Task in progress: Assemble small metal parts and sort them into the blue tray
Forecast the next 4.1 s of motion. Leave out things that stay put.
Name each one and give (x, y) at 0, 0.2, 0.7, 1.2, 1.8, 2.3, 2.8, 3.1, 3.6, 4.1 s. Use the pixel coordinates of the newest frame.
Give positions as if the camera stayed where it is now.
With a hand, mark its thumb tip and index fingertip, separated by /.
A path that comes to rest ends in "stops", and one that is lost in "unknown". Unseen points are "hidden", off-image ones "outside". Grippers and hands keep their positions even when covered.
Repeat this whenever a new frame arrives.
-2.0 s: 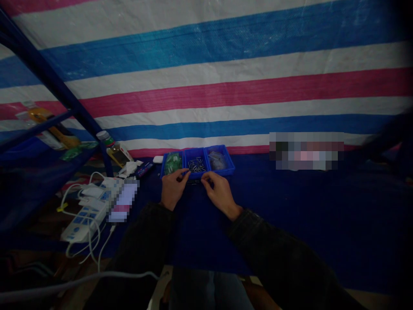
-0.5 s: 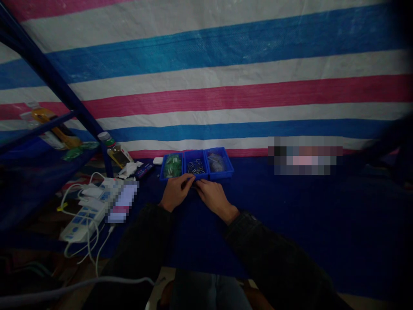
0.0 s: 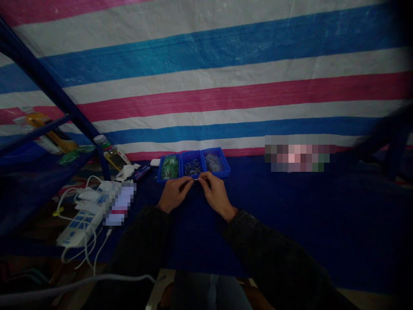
left hand: (193, 183)/(195, 181) (194, 184)/(196, 183) (194, 185)/(197, 184) (194, 185)/(197, 184) (193, 184)/(197, 183) (194, 184)/(197, 183) (195, 184)/(197, 184) (194, 183)/(195, 186) (192, 181)/(191, 189) (194, 183)/(197, 185)
right hand: (200, 179)/(198, 181) (200, 179)/(198, 181) (198, 182)/(195, 184) (199, 182)/(197, 185) (198, 181)/(196, 180) (200, 181)/(197, 184) (200, 178)/(203, 190) (201, 177)/(204, 189) (200, 180)/(197, 180) (199, 182)/(195, 183)

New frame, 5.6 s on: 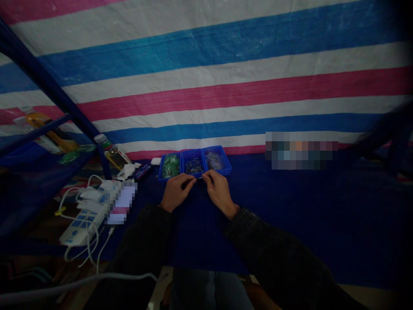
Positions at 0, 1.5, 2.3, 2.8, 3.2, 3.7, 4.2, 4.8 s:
small thin metal screw: (199, 178) (201, 170) (200, 174) (196, 177) stops
left hand: (196, 181)/(196, 181) (179, 192)/(179, 190) (187, 187)/(187, 187) (195, 174)/(195, 175) (196, 180)/(196, 180) (198, 181)/(200, 183) stops
right hand: (204, 175)/(203, 181) (205, 172)/(202, 170) (203, 174)/(202, 176) (200, 179)/(196, 179) (202, 179)/(198, 182) (203, 179)/(198, 181) (202, 177)/(202, 186) (202, 179)/(199, 180)

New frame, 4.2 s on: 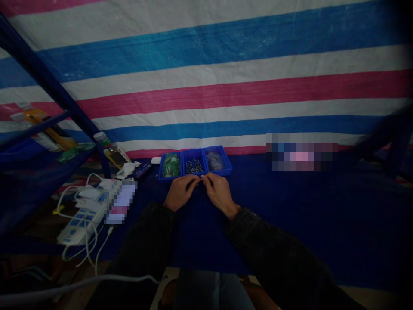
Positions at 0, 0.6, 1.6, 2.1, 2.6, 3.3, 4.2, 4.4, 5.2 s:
right hand: (202, 176)/(203, 185) (203, 179)/(200, 180) (203, 178)/(199, 176) (205, 176)/(203, 181) (206, 174)/(205, 181) (205, 177)/(202, 178) (201, 177)/(205, 189) (201, 176)/(204, 188) (207, 176)/(203, 177)

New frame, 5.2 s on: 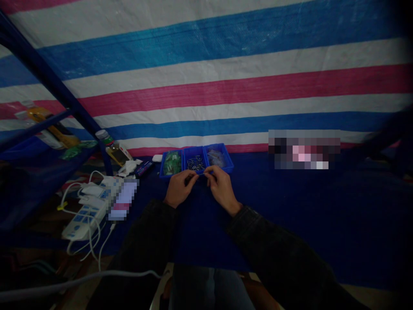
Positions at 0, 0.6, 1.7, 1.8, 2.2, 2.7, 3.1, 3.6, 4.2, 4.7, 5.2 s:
small thin metal screw: (201, 175) (202, 176) (193, 168) (194, 169) (195, 168) (196, 169) (197, 170) (197, 175) stops
left hand: (198, 177)/(198, 178) (198, 178)/(198, 179) (191, 172)/(193, 169) (192, 172)/(194, 170) (193, 173)/(195, 170) (194, 174)/(196, 171) (194, 175)/(197, 172) (197, 177)/(198, 177) stops
right hand: (208, 174)/(204, 175) (207, 170)/(209, 182) (199, 184)/(200, 186) (200, 183)/(200, 185) (198, 183)/(198, 185) (200, 184)/(198, 183) (200, 190)/(197, 181) (204, 182)/(201, 180) (202, 176)/(201, 177) stops

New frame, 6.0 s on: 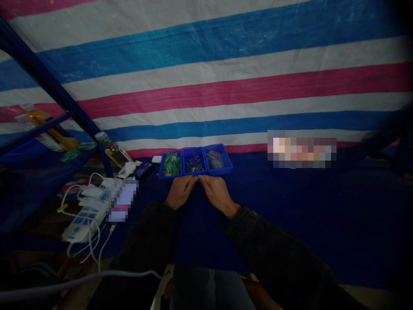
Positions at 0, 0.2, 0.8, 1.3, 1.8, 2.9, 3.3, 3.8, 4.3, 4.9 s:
left hand: (197, 178)/(193, 190) (196, 177)/(196, 185) (197, 178)/(198, 180) (197, 179)/(198, 179) (197, 179)/(198, 179) (196, 177)/(196, 181) (196, 178)/(197, 179) (196, 176)/(195, 176) (194, 176)/(193, 185) (197, 178)/(199, 183)
right hand: (200, 178)/(201, 188) (201, 178)/(198, 184) (201, 179)/(196, 181) (201, 178)/(196, 179) (201, 178)/(196, 179) (202, 178)/(197, 179) (202, 177)/(197, 179) (204, 175)/(199, 176) (202, 177)/(197, 179) (203, 177)/(198, 180)

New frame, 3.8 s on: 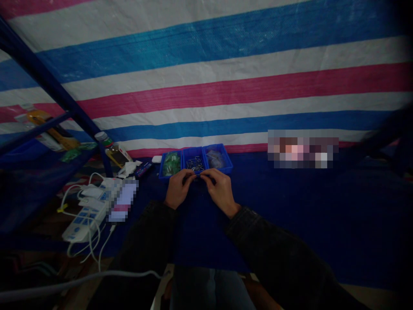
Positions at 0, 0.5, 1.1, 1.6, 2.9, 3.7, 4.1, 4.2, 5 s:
left hand: (196, 176)/(195, 176) (194, 176)/(193, 185) (197, 178)/(199, 183) (198, 179)/(199, 181) (197, 178)/(198, 181) (197, 178)/(198, 181) (198, 179)/(199, 181) (199, 179)/(200, 181) (197, 177)/(196, 178)
right hand: (204, 175)/(199, 176) (202, 177)/(198, 179) (203, 177)/(198, 180) (203, 177)/(200, 179) (204, 172)/(210, 186) (203, 178)/(199, 180) (202, 178)/(199, 181) (202, 177)/(200, 181) (206, 173)/(203, 174)

